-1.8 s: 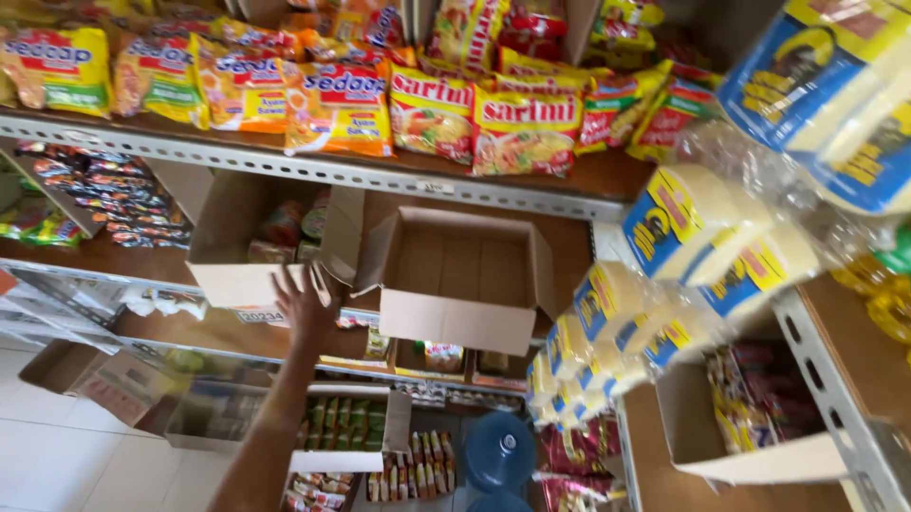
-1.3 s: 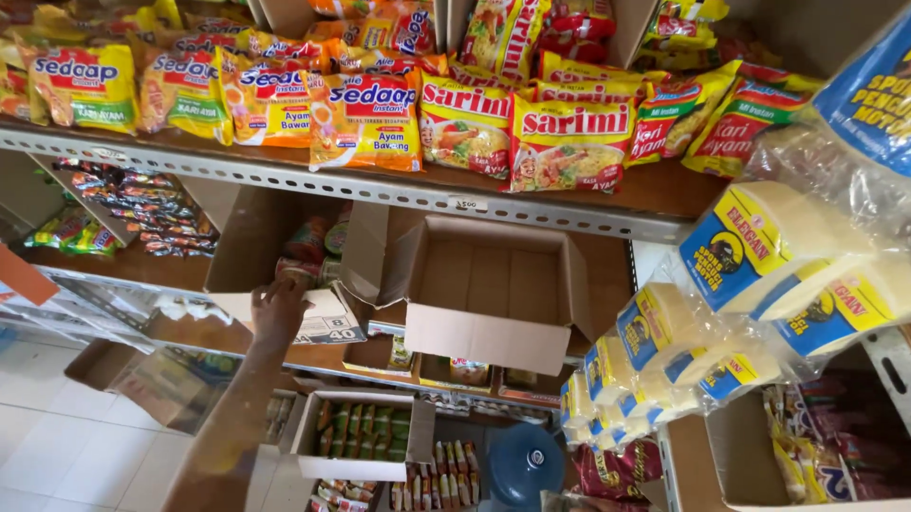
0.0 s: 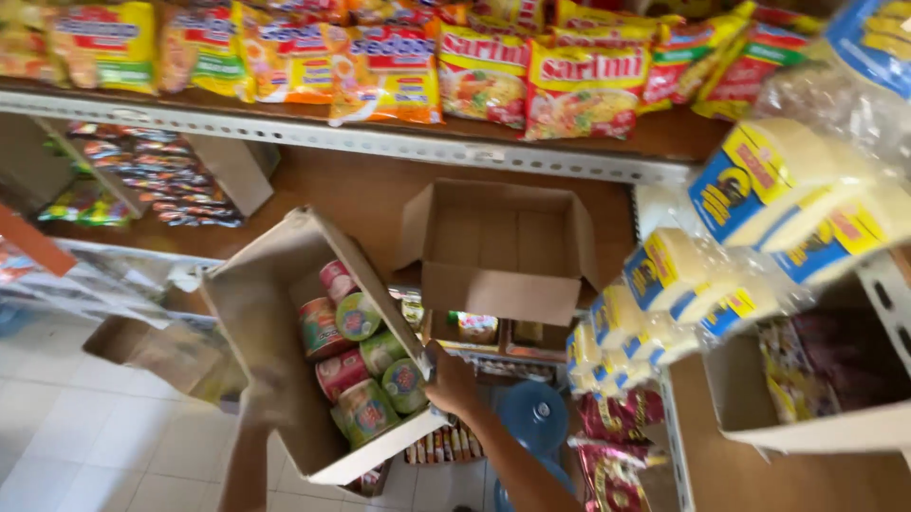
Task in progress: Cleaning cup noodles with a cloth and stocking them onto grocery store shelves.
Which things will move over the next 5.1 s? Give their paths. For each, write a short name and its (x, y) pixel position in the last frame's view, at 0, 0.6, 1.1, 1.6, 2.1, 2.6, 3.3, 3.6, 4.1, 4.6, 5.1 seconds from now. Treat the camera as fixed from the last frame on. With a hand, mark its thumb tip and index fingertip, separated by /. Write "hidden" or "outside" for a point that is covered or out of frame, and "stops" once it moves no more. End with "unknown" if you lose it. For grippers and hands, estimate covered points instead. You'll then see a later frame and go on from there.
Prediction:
cardboard box of cup noodles: (325, 348) (406, 362) (642, 472) outside outside outside stops
gray checkered cloth: (431, 381) (571, 432) outside outside outside outside outside outside outside outside outside
teal and orange Sedaap noodle cup: (322, 329) (399, 367) (608, 461) outside outside outside outside outside outside outside outside
pink Pop Mie noodle cup: (337, 280) (388, 303) (581, 382) (659, 455) (744, 481) (742, 494) stops
pink Pop Mie noodle cup: (342, 374) (439, 416) outside outside outside outside stops
green Pop Mie noodle cup: (357, 316) (432, 348) (631, 441) outside outside outside stops
left hand: (291, 386)/(294, 363) (393, 409)/(398, 384) unknown
right hand: (433, 378)/(432, 346) (585, 460)/(563, 401) outside outside outside outside outside outside outside outside outside

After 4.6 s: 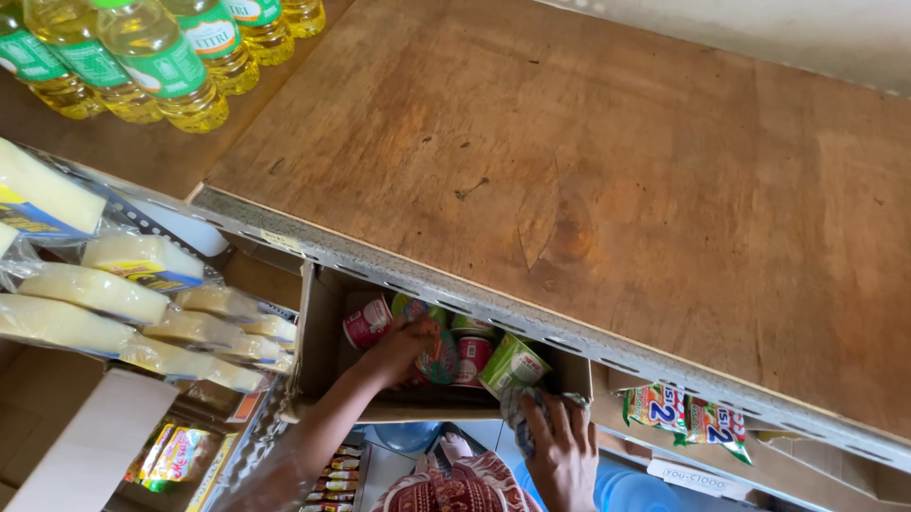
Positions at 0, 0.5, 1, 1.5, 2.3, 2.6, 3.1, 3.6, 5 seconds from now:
gray checkered cloth: (534, 412) (525, 404) (513, 399) (372, 450) (434, 429) (425, 461) (477, 440) (425, 433) (398, 430)
teal and orange Sedaap noodle cup: (431, 354) (335, 381) (268, 453) (235, 479) (312, 443) (335, 412) (373, 425) (298, 400) (142, 289)
left hand: (411, 380)/(432, 355) (383, 422)/(345, 386) (205, 455)/(223, 356) (283, 490)/(240, 342) (240, 408)/(267, 328) (329, 458)/(301, 356) (320, 433)/(355, 351) (218, 459)/(282, 366) (251, 419)/(205, 250)
right hand: (533, 426)/(527, 394) (532, 409)/(525, 376) (520, 418)/(515, 366) (363, 467)/(372, 432) (399, 462)/(431, 379) (396, 458)/(427, 432) (445, 445)/(489, 382) (408, 449)/(431, 375) (436, 447)/(421, 437)

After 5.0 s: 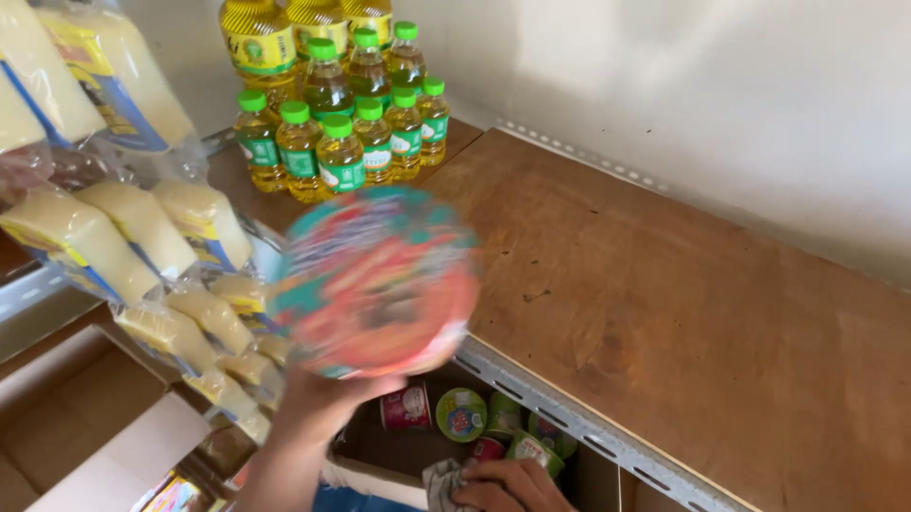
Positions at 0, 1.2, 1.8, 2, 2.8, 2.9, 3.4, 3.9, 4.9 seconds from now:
gray checkered cloth: (448, 486) outside outside outside outside (552, 503) (515, 472) (522, 504) (512, 484)
teal and orange Sedaap noodle cup: (377, 289) (664, 276) stops
pink Pop Mie noodle cup: (404, 407) (404, 407) (426, 407) (432, 407) (444, 426) (470, 448) (441, 465) (458, 451) (436, 464)
left hand: (411, 385)/(397, 280) (472, 464)/(475, 442) (450, 401)/(465, 374) (436, 411)/(446, 376) (454, 454)/(434, 392) (472, 478)/(454, 411) (410, 479)/(432, 432) (411, 483)/(428, 404) (384, 463)/(432, 392)
right hand: outside/(468, 498) outside/(576, 510) outside outside outside outside/(564, 486) (500, 469)/(516, 437) (495, 511)/(533, 476) (508, 478)/(511, 443)

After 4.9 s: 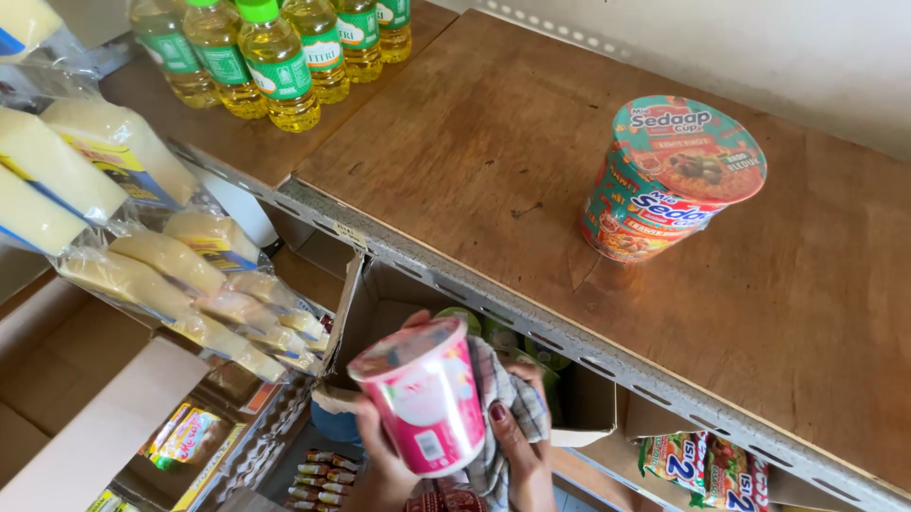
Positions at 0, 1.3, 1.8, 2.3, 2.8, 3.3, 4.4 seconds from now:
gray checkered cloth: (503, 412) (532, 443) (576, 467) (520, 455) (521, 453) (524, 447) (454, 426)
pink Pop Mie noodle cup: (423, 398) (394, 290) (523, 143) stops
pink Pop Mie noodle cup: (476, 385) (476, 385) (476, 385) (476, 389) (475, 393) (474, 381) (428, 355)
left hand: (361, 409)/(413, 327) (433, 372)/(352, 217) (542, 183)/(485, 84) (488, 387)/(497, 374) (488, 387)/(483, 378) (475, 382)/(465, 371) (400, 379)/(390, 331)
right hand: (498, 409)/(500, 372) (548, 471)/(547, 452) (579, 481)/(579, 446) (522, 470)/(529, 419) (523, 471)/(530, 415) (526, 464)/(533, 408) (439, 455)/(437, 427)

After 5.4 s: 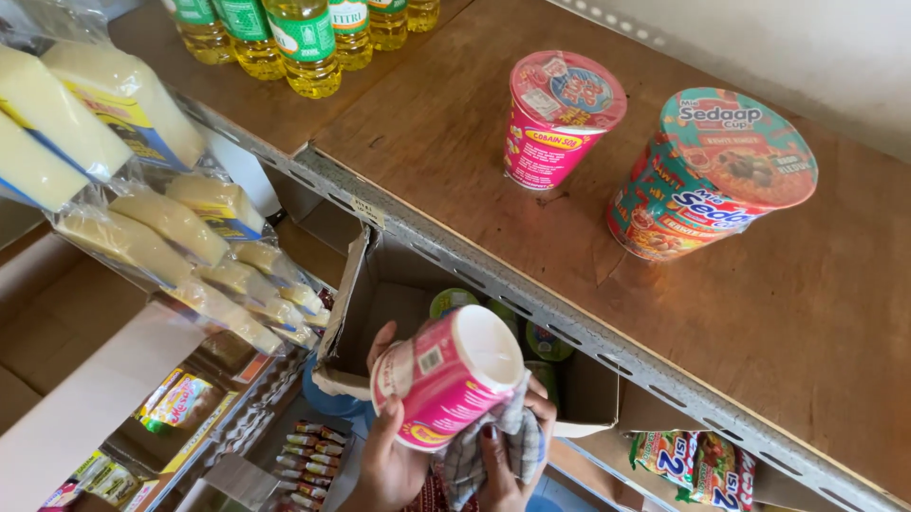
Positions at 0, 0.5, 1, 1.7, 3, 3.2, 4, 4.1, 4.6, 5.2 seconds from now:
gray checkered cloth: (495, 444) (513, 428) (494, 436) (431, 447) (505, 435) (513, 433) (513, 437) (515, 438) (540, 445) (537, 450)
pink Pop Mie noodle cup: (448, 377) (446, 451) (417, 383) (431, 288) (463, 86) (461, 81) (475, 84) (475, 83) (487, 87) (487, 87)
left hand: (395, 401)/(393, 327) (441, 499)/(460, 364) (384, 384)/(377, 319) (450, 321)/(361, 204) (578, 157)/(582, 137) (577, 158)/(578, 142) (487, 78)/(437, 24) (483, 78)/(435, 21) (449, 326)/(431, 319) (462, 312)/(480, 294)
right hand: (489, 428)/(516, 394) (496, 434)/(484, 392) (471, 448)/(489, 424) (463, 468)/(457, 449) (518, 457)/(525, 449) (528, 454)/(533, 445) (525, 459)/(527, 446) (536, 463)/(531, 447) (531, 465)/(541, 410) (534, 470)/(544, 411)

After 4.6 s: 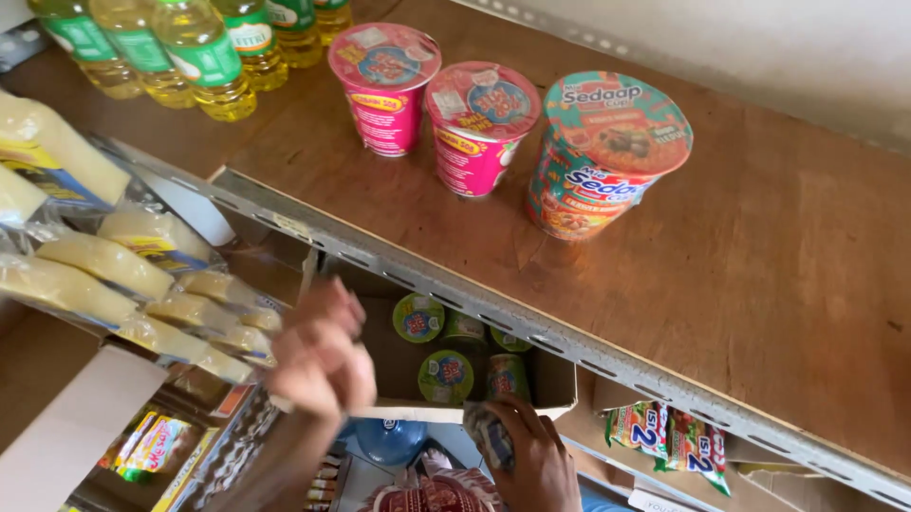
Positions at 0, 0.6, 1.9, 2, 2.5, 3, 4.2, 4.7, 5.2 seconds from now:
gray checkered cloth: (490, 434) (490, 439) (425, 426) (437, 423) (502, 425) (481, 431) (403, 470) (455, 430) (420, 456)
green Pop Mie noodle cup: (417, 317) (421, 319) (361, 373) (376, 376) (437, 376) (397, 412) (318, 381) (336, 397) (320, 385)
left hand: (362, 331)/(336, 328) (420, 316)/(435, 296) (347, 391)/(313, 328) (376, 416)/(344, 329) (374, 379)/(381, 331) (350, 448)/(378, 369) (248, 450)/(320, 352) (376, 449)/(263, 376) (366, 456)/(268, 346)
right hand: (484, 455)/(488, 400) (490, 459)/(494, 401) (421, 432)/(426, 389) (424, 438)/(440, 403) (493, 415)/(504, 372) (463, 428)/(466, 379) (387, 471)/(397, 432) (440, 475)/(448, 439) (439, 471)/(435, 452)

